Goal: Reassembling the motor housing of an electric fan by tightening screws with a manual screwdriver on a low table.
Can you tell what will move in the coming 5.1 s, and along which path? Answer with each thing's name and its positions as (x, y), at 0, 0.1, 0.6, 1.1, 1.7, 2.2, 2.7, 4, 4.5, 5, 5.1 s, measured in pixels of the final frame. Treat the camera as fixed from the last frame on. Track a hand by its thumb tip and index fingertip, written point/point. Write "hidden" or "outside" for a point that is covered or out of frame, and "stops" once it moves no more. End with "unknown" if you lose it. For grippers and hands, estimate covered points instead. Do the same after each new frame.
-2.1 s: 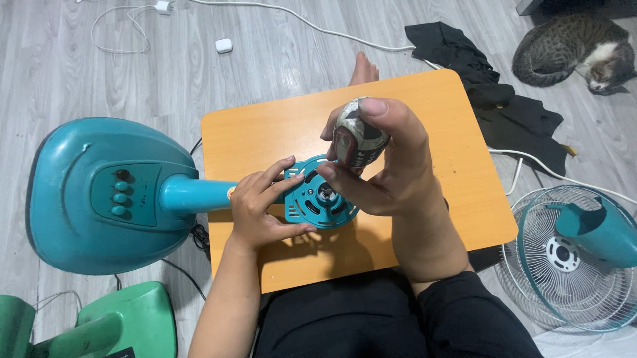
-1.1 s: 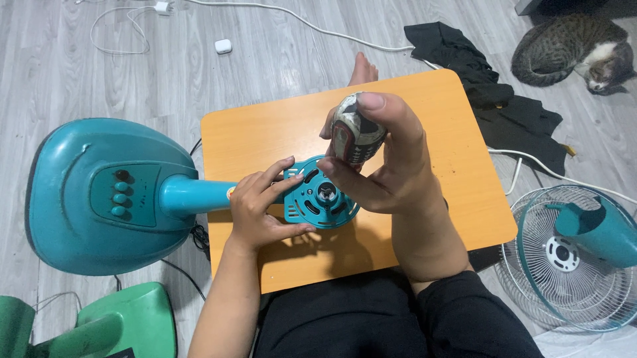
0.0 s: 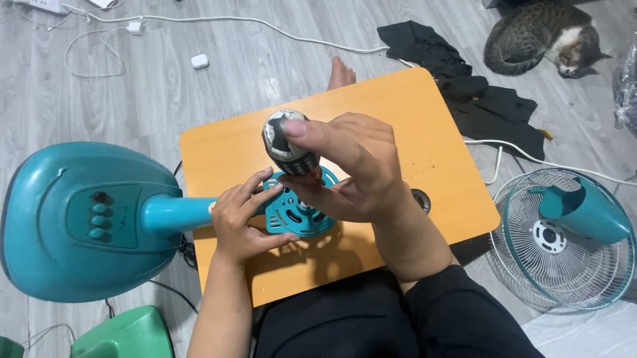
red and black handled screwdriver: (294, 148) (294, 147) (291, 156) (288, 158) (288, 155) (338, 160) (330, 166) (349, 138) (341, 142) stops
right hand: (279, 180)/(289, 132) (282, 183)/(289, 129) (281, 191)/(285, 139) (279, 195)/(281, 141) (284, 190)/(283, 138) (342, 190)/(355, 142) (306, 210)/(318, 154) (317, 156)/(348, 99) (312, 156)/(336, 103) stops

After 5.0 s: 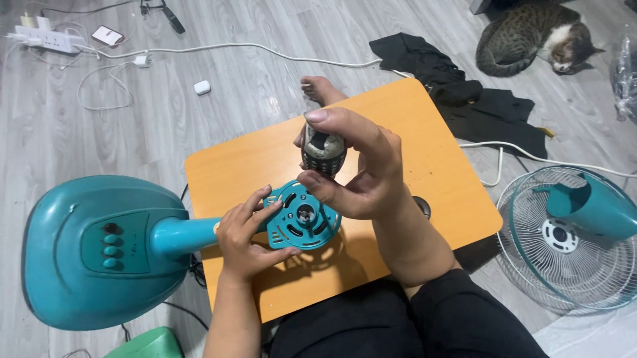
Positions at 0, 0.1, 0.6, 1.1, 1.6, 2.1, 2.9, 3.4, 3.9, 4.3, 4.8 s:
red and black handled screwdriver: (322, 155) (322, 155) (324, 154) (322, 151) (319, 148) (330, 133) (334, 137) (328, 152) (338, 139) (339, 149) (326, 168)
right hand: (299, 172)/(314, 124) (298, 172)/(313, 124) (300, 173)/(315, 120) (298, 174)/(318, 112) (294, 174)/(314, 107) (308, 162)/(329, 85) (318, 175)/(335, 90) (319, 192)/(327, 113) (332, 177)/(356, 88) (319, 190)/(344, 117) (301, 178)/(313, 142)

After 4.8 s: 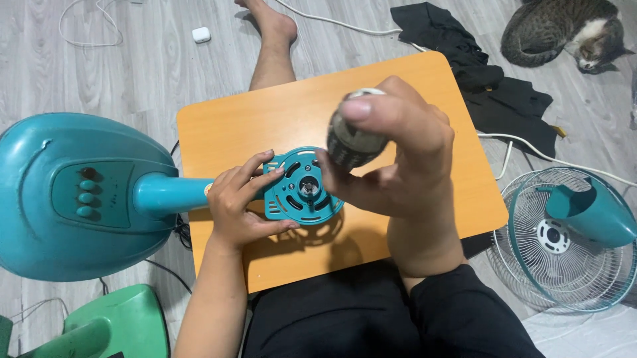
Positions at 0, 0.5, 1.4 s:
red and black handled screwdriver: (355, 139) (481, 123) (337, 132)
right hand: (321, 148)/(351, 106) (439, 101)/(591, 70) (328, 129)/(328, 101)

